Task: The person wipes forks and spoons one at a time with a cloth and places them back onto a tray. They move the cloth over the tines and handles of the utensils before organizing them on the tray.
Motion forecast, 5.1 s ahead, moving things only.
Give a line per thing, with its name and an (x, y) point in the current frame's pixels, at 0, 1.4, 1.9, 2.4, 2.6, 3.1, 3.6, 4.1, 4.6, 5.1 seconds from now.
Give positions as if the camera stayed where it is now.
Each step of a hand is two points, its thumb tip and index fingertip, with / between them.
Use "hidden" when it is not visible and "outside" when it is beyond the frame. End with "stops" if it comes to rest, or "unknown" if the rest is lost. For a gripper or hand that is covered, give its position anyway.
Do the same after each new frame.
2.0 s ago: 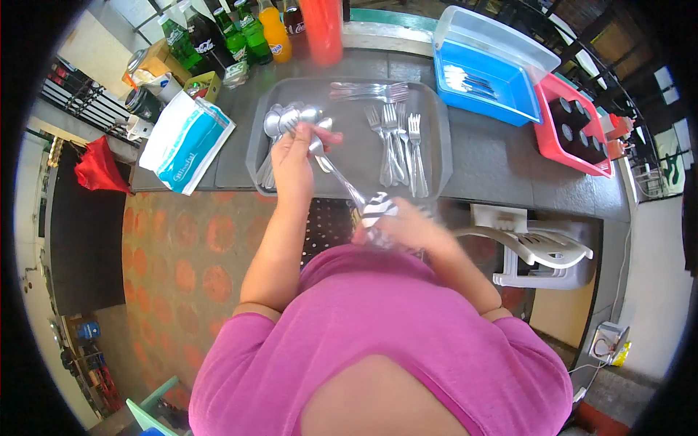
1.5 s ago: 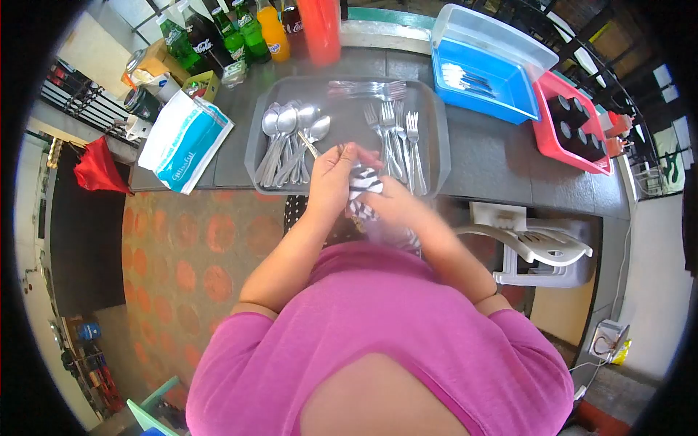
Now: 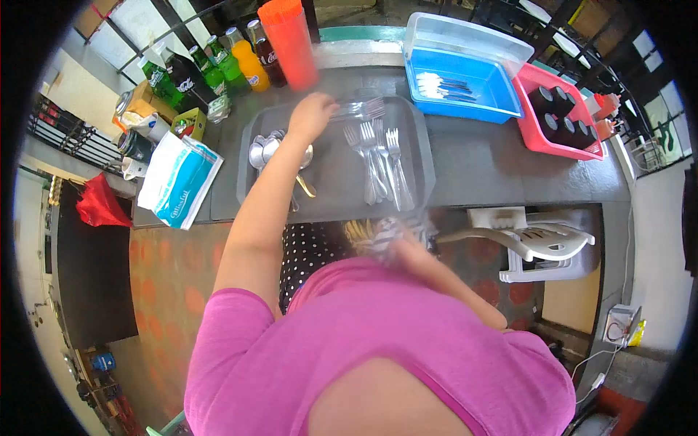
black and white striped cloth: (390, 233) (399, 202) (386, 182) (392, 196) (384, 195) (406, 200) (365, 204) (350, 225) (348, 248) (346, 225)
silver fork: hidden (350, 165) (370, 196) (380, 209) (377, 208) (371, 192) (365, 177) (342, 195) (316, 216) (320, 215)
left hand: (334, 102)/(330, 100) (348, 171)/(347, 176) (375, 212)/(372, 207) (374, 223)/(376, 225) (369, 221)/(371, 225) (356, 225)/(359, 229) (360, 218)/(353, 225) (330, 179)/(365, 195) (277, 168)/(323, 167) (346, 177)/(375, 189)
right hand: (386, 243)/(379, 233) (427, 178)/(418, 161) (398, 175)/(388, 163) (394, 176)/(389, 170) (383, 185)/(384, 167) (430, 157)/(425, 152) (371, 192)/(360, 187) (349, 216)/(342, 222) (358, 251)/(350, 252) (346, 216)/(337, 218)

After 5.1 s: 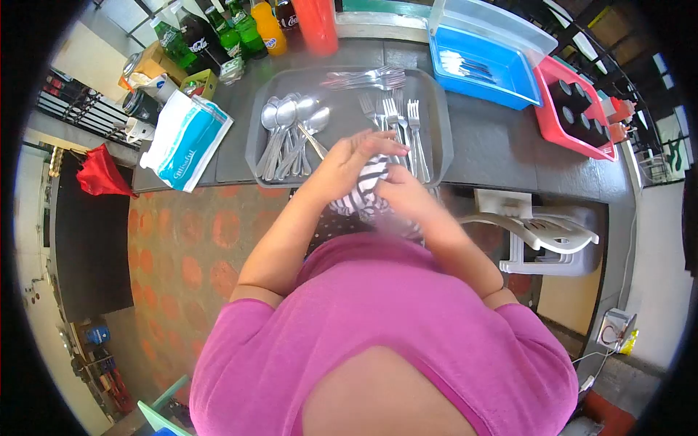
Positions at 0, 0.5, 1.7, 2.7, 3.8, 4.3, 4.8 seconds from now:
black and white striped cloth: (365, 187) (363, 214) (366, 205) (398, 198) (405, 182) (413, 191) (400, 163)
silver fork: (339, 174) (344, 173) (341, 165) (366, 71) hidden hidden hidden
silver fork: hidden hidden hidden hidden hidden (370, 131) (389, 165)
left hand: (374, 134)/(400, 152) (324, 120)/(365, 134) (311, 110)/(353, 115) (350, 68)/(354, 65) (385, 126)/(367, 132) (373, 129)/(365, 134) (381, 185)/(382, 178)
right hand: (367, 178)/(356, 180) (366, 211)/(357, 213) (370, 200)/(368, 209) (383, 195)/(382, 202) (426, 178)/(410, 170) (436, 190)/(419, 175) (401, 171)/(400, 161)

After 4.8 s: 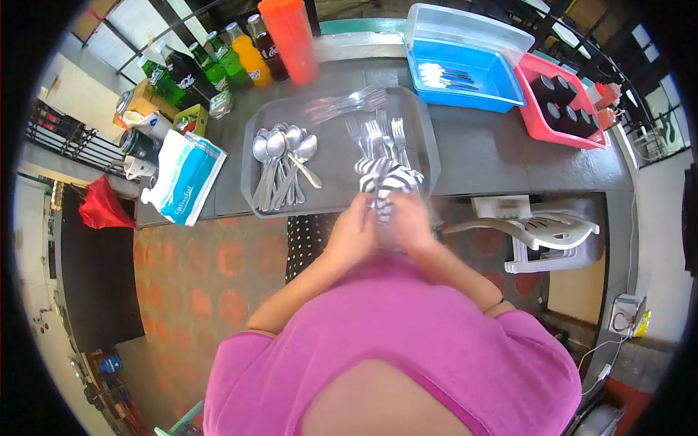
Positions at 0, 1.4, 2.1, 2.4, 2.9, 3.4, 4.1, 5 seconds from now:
black and white striped cloth: (386, 185) (379, 196) (374, 190) (375, 192) (357, 218) (364, 229) (353, 216) (366, 211)
silver fork: (376, 187) hidden (366, 183) (357, 189) (339, 199) (322, 198) (330, 189) (352, 164)
left hand: (371, 208)/(371, 201) (367, 214)/(368, 207) (359, 200)/(362, 200) (353, 198)/(347, 198) (324, 157)/(351, 168) (278, 148)/(307, 152) (312, 147)/(335, 146) (345, 148)/(353, 152)
right hand: (388, 192)/(386, 183) (380, 193)/(375, 185) (383, 186)/(375, 178) (379, 182)/(371, 179) (351, 215)/(346, 214) (361, 229)/(355, 224) (348, 218)/(344, 212) (362, 217)/(360, 213)

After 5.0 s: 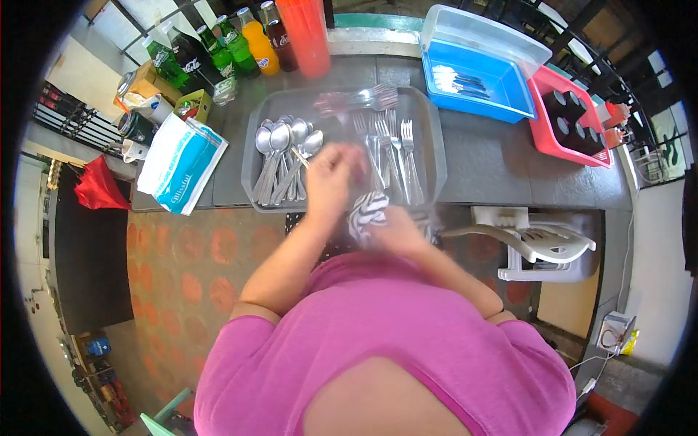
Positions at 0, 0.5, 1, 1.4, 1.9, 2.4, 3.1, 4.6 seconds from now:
black and white striped cloth: (370, 215) (385, 217) (390, 215) (388, 219) (401, 181) (389, 196) (377, 208) (374, 220)
silver fork: (361, 166) (360, 98) hidden hidden hidden hidden hidden hidden
silver fork: (371, 155) (371, 155) (371, 155) (364, 166) (387, 193) (373, 219) hidden hidden
left hand: (355, 149)/(362, 154) (346, 100)/(351, 94) (371, 132)/(353, 133) (366, 149)/(354, 151) (387, 200)/(383, 193) (369, 224)/(365, 219) (359, 222)/(355, 218) (353, 183)/(376, 193)
right hand: (366, 221)/(364, 216) (388, 217)/(384, 213) (396, 216)/(391, 211) (397, 217)/(391, 211) (401, 189)/(398, 175) (386, 188)/(383, 183) (374, 202)/(374, 195) (363, 214)/(357, 196)

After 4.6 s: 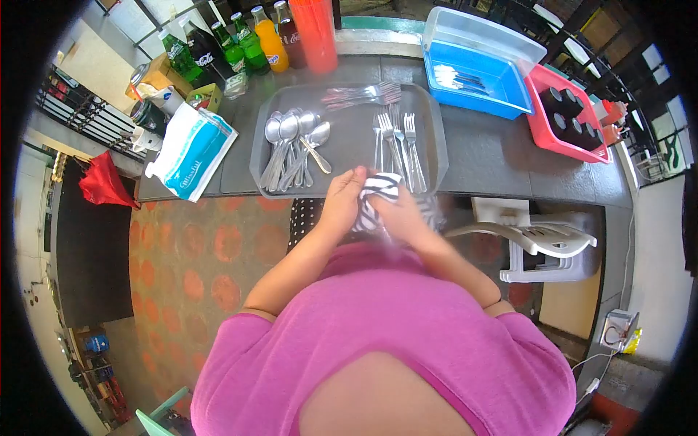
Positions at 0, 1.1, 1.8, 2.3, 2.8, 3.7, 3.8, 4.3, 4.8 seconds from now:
black and white striped cloth: (378, 198) (368, 188) (394, 184) (425, 185) (431, 187) (416, 199) (416, 200) (412, 208) (411, 211)
silver fork: hidden (352, 173) (365, 130) (345, 72) (366, 84) hidden hidden hidden hidden
left hand: (359, 162)/(380, 173) (339, 144)/(366, 155) (374, 151)/(380, 155) (334, 79)/(338, 76) (347, 80)/(351, 73) (323, 383)/(337, 378) (322, 389)/(337, 383) (323, 415)/(336, 408) (315, 423)/(331, 416)
right hand: (368, 191)/(363, 176) (356, 187)/(352, 182) (380, 176)/(378, 172) (421, 176)/(420, 174) (428, 178)/(427, 175) (416, 192)/(415, 190) (416, 193)/(416, 190) (414, 199)/(411, 196) (412, 203)/(411, 199)

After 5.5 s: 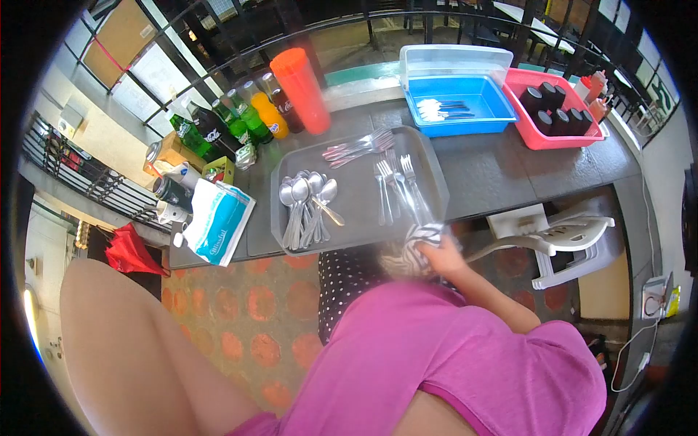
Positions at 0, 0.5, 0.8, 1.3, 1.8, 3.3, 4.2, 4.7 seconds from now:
black and white striped cloth: (420, 246) (416, 247) (416, 246) (422, 243) (433, 242) (410, 244) (410, 224) (406, 227)
silver fork: hidden hidden hidden (394, 189) (393, 185) hidden (388, 227) (393, 241)
left hand: (332, 429)/(350, 424) (328, 428)/(348, 425) (327, 426)/(347, 423) (311, 408)/(334, 409) (405, 189)/(391, 196) (384, 263)/(383, 260) (381, 238)/(385, 247) (396, 250)/(393, 256)
right hand: (418, 241)/(418, 237) (414, 241)/(415, 237) (412, 240)/(413, 239) (430, 233)/(424, 230) (446, 236)/(435, 229) (407, 250)/(404, 234) (421, 218)/(406, 215) (405, 221)/(405, 216)

